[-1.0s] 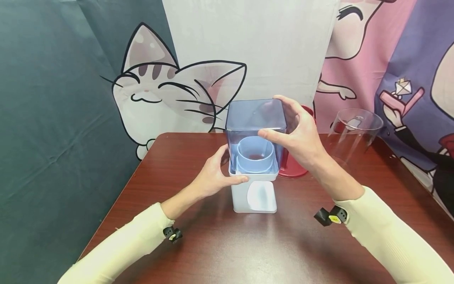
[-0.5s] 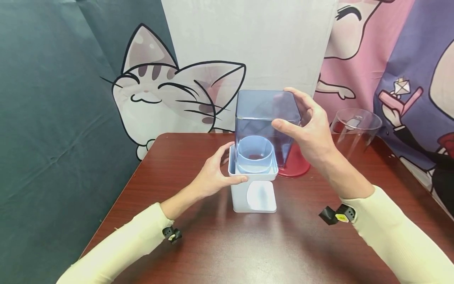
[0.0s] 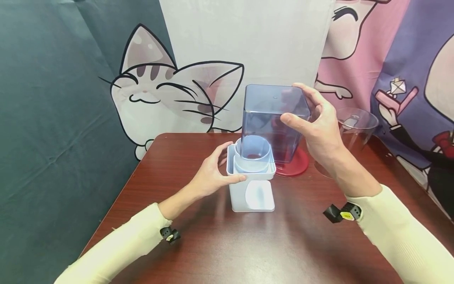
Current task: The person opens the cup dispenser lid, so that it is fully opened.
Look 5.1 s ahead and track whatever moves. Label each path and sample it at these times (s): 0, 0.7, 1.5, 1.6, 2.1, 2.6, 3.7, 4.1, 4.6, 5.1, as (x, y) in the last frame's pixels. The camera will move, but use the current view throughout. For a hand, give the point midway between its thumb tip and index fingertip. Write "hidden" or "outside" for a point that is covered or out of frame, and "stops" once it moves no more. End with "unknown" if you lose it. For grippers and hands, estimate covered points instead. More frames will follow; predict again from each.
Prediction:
translucent blue square dispenser lid: (274, 122) (278, 121) (265, 128) (263, 130) (247, 138) (242, 144) (239, 147) stops
white cup dispenser base: (251, 174) (230, 175) (199, 157) (197, 155) (185, 146) (179, 141) (190, 139) stops
left hand: (238, 160) (217, 160) (182, 143) (180, 141) (168, 131) (163, 125) (178, 125) (180, 126) (180, 130) (178, 139)
right hand: (288, 100) (292, 98) (276, 108) (273, 111) (256, 122) (250, 131) (246, 138) (245, 137) (252, 140) (263, 142)

